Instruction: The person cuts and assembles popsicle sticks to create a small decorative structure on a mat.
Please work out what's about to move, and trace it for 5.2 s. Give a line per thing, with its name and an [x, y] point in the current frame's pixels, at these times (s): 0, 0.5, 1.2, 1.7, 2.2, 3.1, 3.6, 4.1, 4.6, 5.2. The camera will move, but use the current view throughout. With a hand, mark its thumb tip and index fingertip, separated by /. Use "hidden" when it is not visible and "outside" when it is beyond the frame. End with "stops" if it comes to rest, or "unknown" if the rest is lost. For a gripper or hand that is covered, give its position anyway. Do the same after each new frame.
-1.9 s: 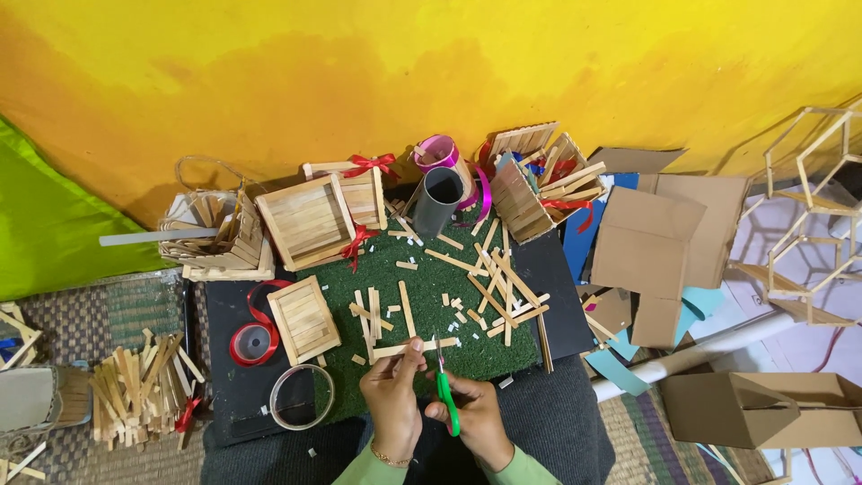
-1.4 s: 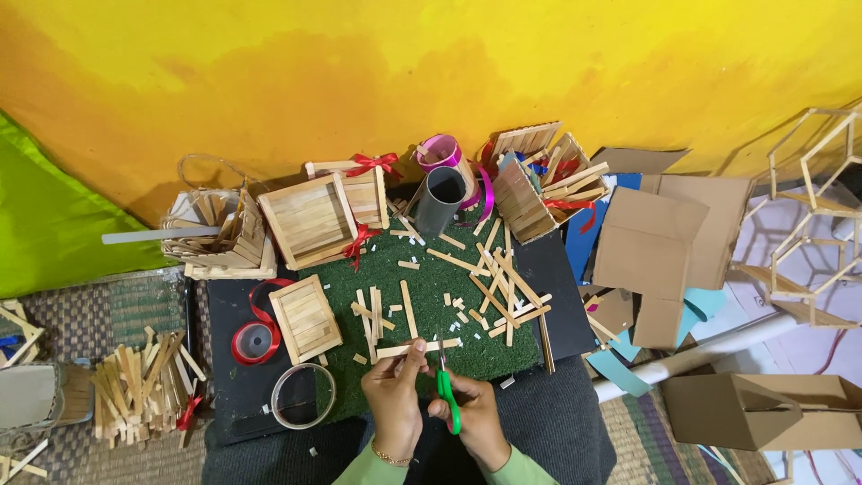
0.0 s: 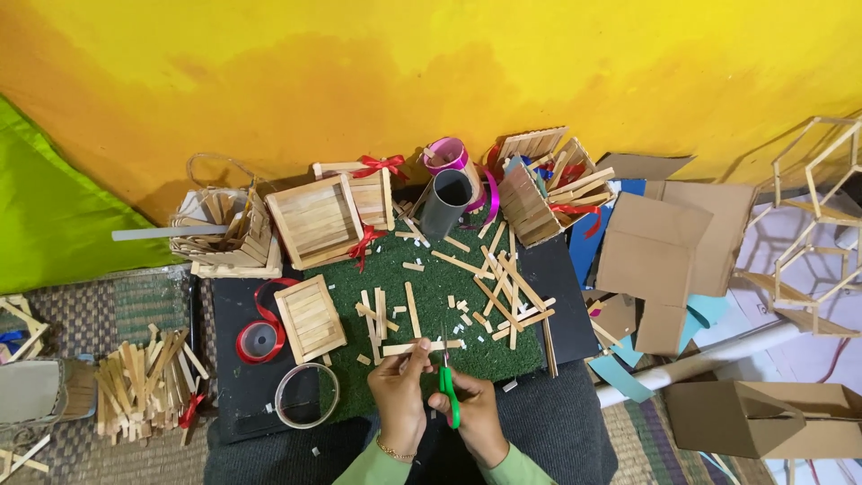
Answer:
green-handled scissors: [447, 383] [452, 371] [465, 328] [461, 335] stops
short cut popsicle stick: [411, 348] [406, 346] [392, 359] [411, 361] [420, 360] [419, 364] [421, 362] [419, 362] [430, 363] [431, 364]
short cut popsicle stick: hidden hidden hidden hidden [425, 357] [436, 351] [434, 350] [448, 350] [443, 350] [438, 350]
short cut popsicle stick: hidden hidden hidden hidden hidden [419, 384] [424, 373] [426, 366] [450, 383] [450, 383]
left hand: [426, 347]/[426, 348] [417, 346]/[417, 342] [404, 360]/[407, 357] [425, 370]/[423, 376] [426, 363]/[427, 353] [430, 362]/[429, 365] [427, 359]/[429, 356] [421, 358]/[427, 354] [412, 356]/[425, 359] [419, 339]/[408, 347]
right hand: [429, 401]/[430, 378] [430, 389]/[437, 365] [470, 350]/[476, 334] [427, 381]/[425, 355] [439, 369]/[435, 360] [443, 369]/[444, 357] [444, 373]/[445, 361] [447, 372]/[447, 351] [446, 381]/[444, 372] [436, 389]/[446, 366]

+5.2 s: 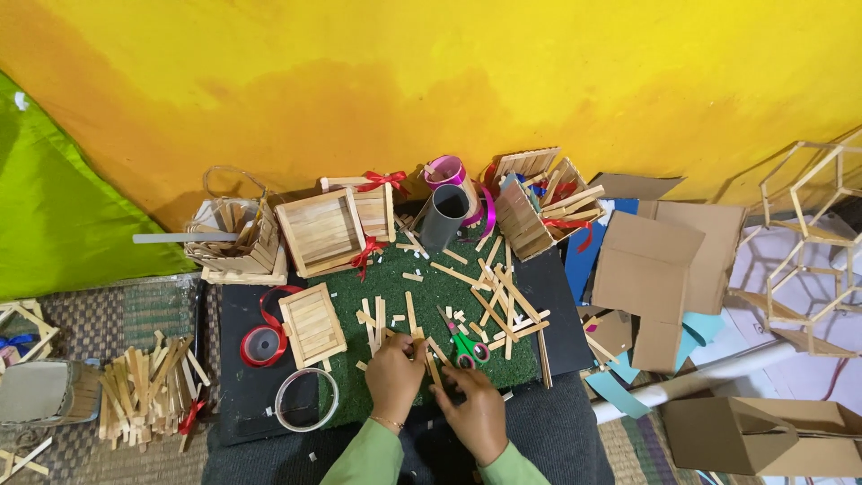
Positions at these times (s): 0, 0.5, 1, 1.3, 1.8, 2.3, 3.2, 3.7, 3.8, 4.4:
green-handled scissors: [462, 342] [462, 342] [461, 342] [460, 351] [474, 354] [473, 359] [450, 398] stops
short cut popsicle stick: [432, 368] [425, 350] [419, 341] [410, 346] [426, 369] [416, 360] [406, 360] stops
left hand: [422, 344]/[411, 351] [404, 341]/[406, 336] [417, 345]/[417, 341] [416, 346]/[420, 340] [437, 373]/[440, 366] [436, 360]/[438, 357] stops
right hand: [437, 392]/[447, 370] [454, 371]/[459, 354] [465, 365]/[475, 342] [475, 371]/[473, 344] [452, 371]/[456, 350] [449, 374]/[458, 348] [434, 421]/[432, 389] [435, 421]/[438, 415] [435, 420]/[437, 413] [437, 418]/[432, 394]

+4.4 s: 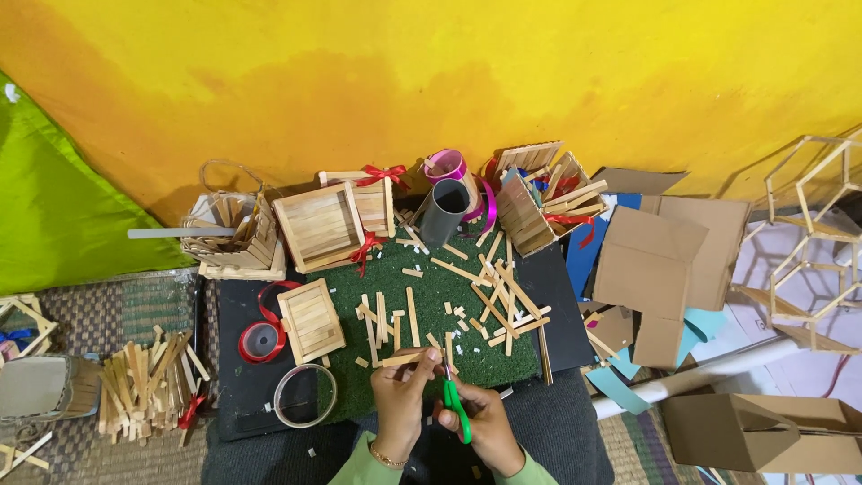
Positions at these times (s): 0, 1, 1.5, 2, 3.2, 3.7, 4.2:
green-handled scissors: [453, 395] [453, 395] [454, 391] [488, 337] [479, 340] stops
short cut popsicle stick: [408, 357] [409, 356] [401, 354] [381, 360] [360, 354] [375, 349] hidden
small bunch of pale cut sticks: [381, 317] [381, 317] [381, 317] [381, 317] [382, 316] [434, 294] [431, 294]
left hand: [435, 357]/[436, 353] [436, 356]/[436, 353] [424, 353]/[422, 349] [395, 369]/[389, 365] [366, 373]/[356, 352] [378, 368]/[374, 358] [400, 346]/[394, 339]
right hand: [438, 415]/[432, 391] [433, 417]/[439, 375] [434, 413]/[449, 363] [492, 354]/[507, 316] [392, 334]/[379, 307] [442, 307]/[448, 292] [443, 328]/[449, 316]

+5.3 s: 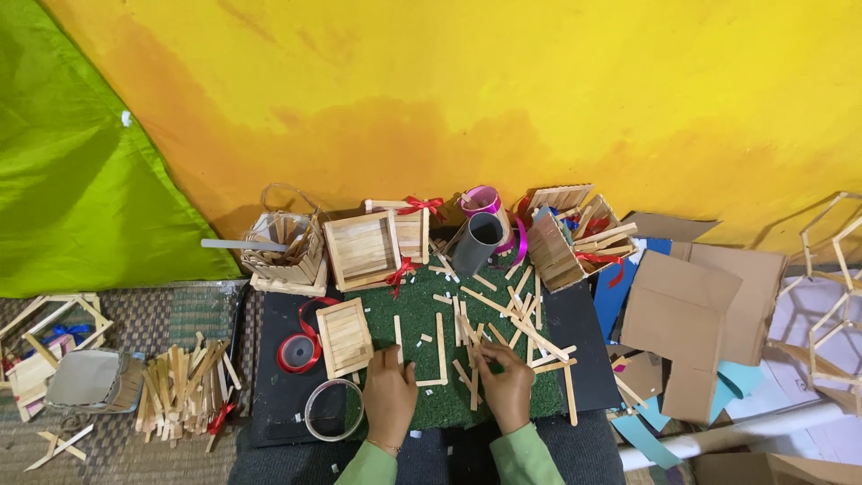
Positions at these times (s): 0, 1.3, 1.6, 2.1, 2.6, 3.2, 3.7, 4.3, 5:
U-shaped popsicle stick frame: [422, 356] [422, 356] [422, 356] [422, 355] [442, 368] [424, 356] stops
short pale popsicle stick piece: [471, 333] [506, 339] [514, 340] [481, 339] hidden hidden hidden hidden hidden
left hand: [408, 368]/[398, 349] [469, 345]/[473, 334] [485, 331]/[487, 290] [440, 383]/[434, 372] [410, 384]/[413, 374] [397, 387]/[398, 375] [399, 383]/[397, 376] [400, 386]/[396, 376] [364, 428]/[349, 415]
right hand: [476, 357]/[481, 350] [533, 359]/[525, 355] [532, 365]/[531, 359] [495, 362]/[498, 356] [467, 371]/[471, 347] [448, 374]/[446, 361] [445, 377]/[445, 370] [442, 380]/[447, 370] [482, 360]/[484, 339]

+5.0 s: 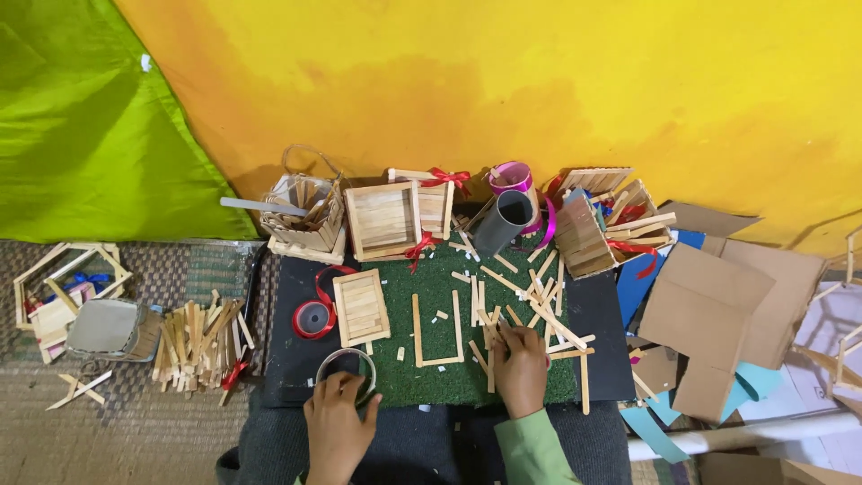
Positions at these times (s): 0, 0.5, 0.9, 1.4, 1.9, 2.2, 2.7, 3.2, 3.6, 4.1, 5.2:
green-handled scissors: [522, 350] [522, 350] [522, 350] [522, 350] [522, 350] [522, 350] [520, 352] [487, 409] [444, 434] [445, 436] [454, 409]
roll of white double-sided tape: [346, 376] [383, 379] [403, 387] [408, 376] [403, 394] [402, 391] [403, 393] [409, 402] [403, 410] [404, 413] [363, 369]
left hand: [375, 401]/[361, 387] [374, 398]/[375, 391] [400, 406]/[399, 391] [416, 414]/[416, 398] [408, 416]/[406, 392] [408, 418]/[415, 403] [408, 413]/[411, 401] [407, 400]/[408, 397] [413, 407]/[416, 405] [415, 407]/[417, 405] [421, 390]/[424, 386]
right hand: [499, 344]/[502, 323] [470, 354]/[472, 342] [408, 414]/[410, 386] [421, 414]/[424, 392] [422, 411]/[424, 404] [436, 415]/[438, 400] [523, 374]/[534, 350] [472, 440]/[469, 400] [438, 467]/[434, 432] [440, 471]/[434, 434] [473, 436]/[461, 391]

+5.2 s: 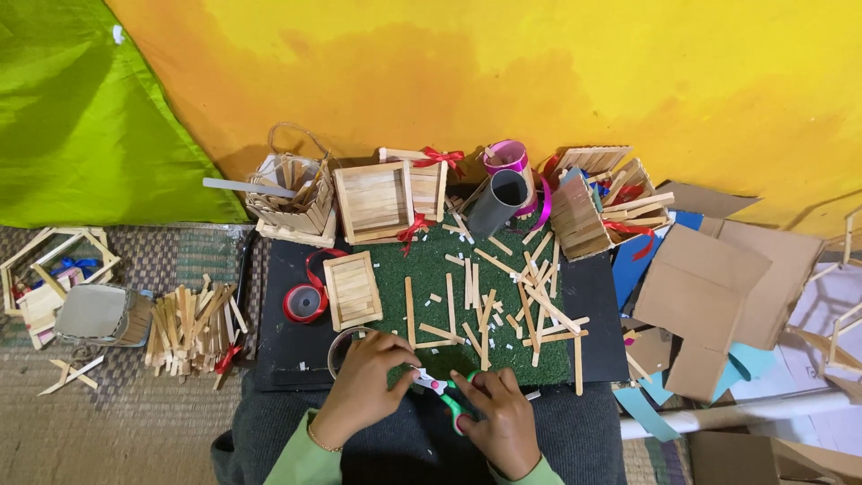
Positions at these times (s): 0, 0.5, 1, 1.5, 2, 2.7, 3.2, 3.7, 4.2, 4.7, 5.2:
green-handled scissors: [446, 395] [448, 394] [515, 337] [513, 347] [531, 335] [513, 338] stops
short pale popsicle stick piece: [440, 333] [440, 333] [440, 333] [440, 333] [440, 333] [428, 339] [419, 350] [415, 353] stops
left hand: [413, 377]/[415, 372] [417, 376]/[419, 377] [408, 352]/[410, 348] [403, 363]/[398, 344] [394, 357]/[397, 353] [395, 357]/[395, 350] [405, 358]/[407, 348] [402, 352]/[404, 343] stops
right hand: [465, 420]/[453, 377] [467, 419]/[455, 376] [506, 357]/[538, 326] [508, 369]/[530, 316] [500, 355]/[494, 328] [442, 361]/[440, 353] [432, 376]/[432, 364] [426, 383]/[427, 375] stops

